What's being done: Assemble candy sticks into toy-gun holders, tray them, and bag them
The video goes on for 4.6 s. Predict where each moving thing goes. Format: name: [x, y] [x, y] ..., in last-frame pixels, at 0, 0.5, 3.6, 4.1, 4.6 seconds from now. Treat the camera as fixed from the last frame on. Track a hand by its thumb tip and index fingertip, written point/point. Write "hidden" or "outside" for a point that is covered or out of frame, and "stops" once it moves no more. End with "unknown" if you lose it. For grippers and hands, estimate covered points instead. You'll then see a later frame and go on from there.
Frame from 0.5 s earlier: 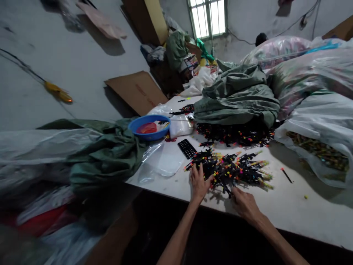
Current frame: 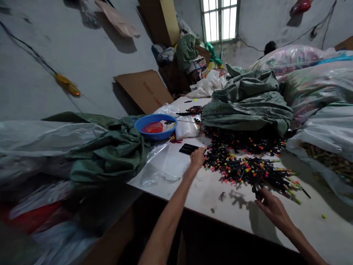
black perforated tray: [190, 149] [193, 149] [269, 200] stops
left hand: [205, 154]/[207, 150] [195, 147]/[196, 148] unknown
right hand: [258, 201]/[258, 200] [261, 208]/[260, 206] [287, 169]/[281, 169] [240, 195]/[239, 193] [284, 180]/[277, 178]

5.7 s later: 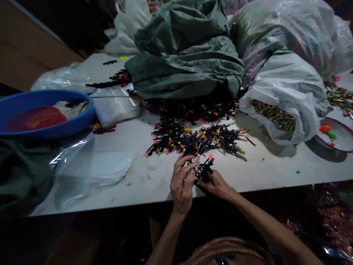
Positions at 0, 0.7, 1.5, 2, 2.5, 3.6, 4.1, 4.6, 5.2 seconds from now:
black toy gun with candy stick: hidden hidden [198, 178] [206, 168] [207, 179] hidden hidden hidden hidden
left hand: [192, 172]/[199, 164] [193, 170]/[196, 159] [193, 174]/[201, 163] [194, 174]/[200, 163] [193, 175]/[198, 162] [197, 175]/[202, 159] stops
right hand: [200, 183]/[199, 181] [240, 156]/[238, 152] [202, 185]/[198, 183] [206, 184]/[208, 182] [200, 184]/[199, 183] [203, 174]/[203, 174] [245, 148]/[242, 148] [205, 166]/[204, 163] [242, 136]/[238, 135]

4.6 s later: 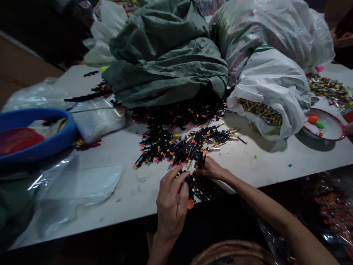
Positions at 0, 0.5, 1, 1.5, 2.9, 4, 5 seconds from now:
left hand: [185, 185]/[191, 173] [184, 186]/[183, 167] [191, 185]/[185, 166] [192, 186]/[186, 166] [190, 186]/[185, 166] [189, 187]/[196, 180] [189, 185]/[195, 168]
right hand: [197, 172]/[195, 169] [231, 137]/[228, 136] [232, 147]/[230, 145] unknown

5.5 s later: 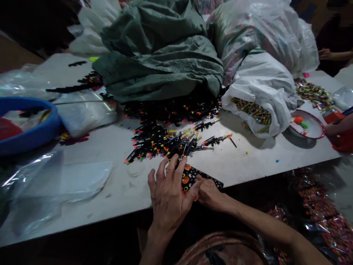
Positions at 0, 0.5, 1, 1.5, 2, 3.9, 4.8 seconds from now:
black toy gun with candy stick: [214, 141] [214, 141] [215, 135] [196, 172] hidden hidden hidden
left hand: [195, 180]/[186, 159] [193, 180]/[187, 160] [188, 179]/[186, 159] [193, 177]/[188, 157] [184, 177]/[188, 164] [186, 176]/[190, 162] [166, 182]/[158, 164]
right hand: [197, 192]/[193, 187] [194, 193]/[192, 188] [224, 141]/[221, 140] [196, 182]/[193, 180] [198, 135]/[196, 136] unknown

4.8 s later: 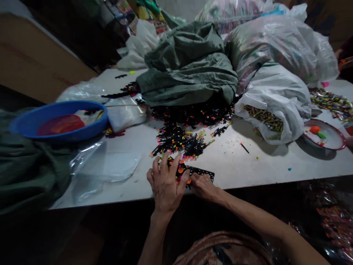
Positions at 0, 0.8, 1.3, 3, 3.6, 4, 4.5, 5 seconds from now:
black toy gun with candy stick: [220, 131] [220, 131] [220, 131] [220, 131] [226, 128] [209, 152] hidden hidden
left hand: [186, 170]/[181, 155] [182, 173]/[180, 156] [183, 169]/[177, 154] [186, 173]/[189, 160] [187, 174]/[187, 158] [187, 175]/[188, 158] [190, 175]/[189, 158] [191, 176]/[192, 170]
right hand: [193, 187]/[191, 182] [201, 163]/[201, 161] [191, 176]/[189, 173] unknown

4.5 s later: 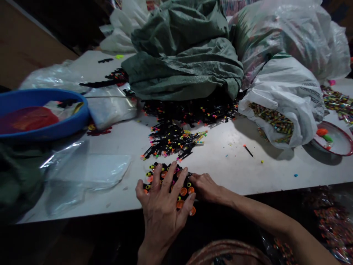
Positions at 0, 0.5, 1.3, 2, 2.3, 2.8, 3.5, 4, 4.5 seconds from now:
black toy gun with candy stick: hidden hidden hidden [208, 179] [205, 208] hidden hidden hidden hidden
left hand: [190, 192]/[189, 170] [192, 194]/[192, 185] [189, 192]/[194, 173] [192, 189]/[195, 172] [196, 192]/[194, 171] [194, 194]/[194, 171] [195, 193]/[194, 170] [199, 194]/[196, 171] [198, 191]/[200, 187]
right hand: [193, 191]/[191, 185] [208, 142]/[206, 140] [196, 154]/[193, 152] [199, 195]/[200, 193] [201, 203]/[198, 200] [201, 144]/[198, 145] [201, 188]/[197, 186] [200, 176]/[195, 176] [201, 157]/[200, 153]

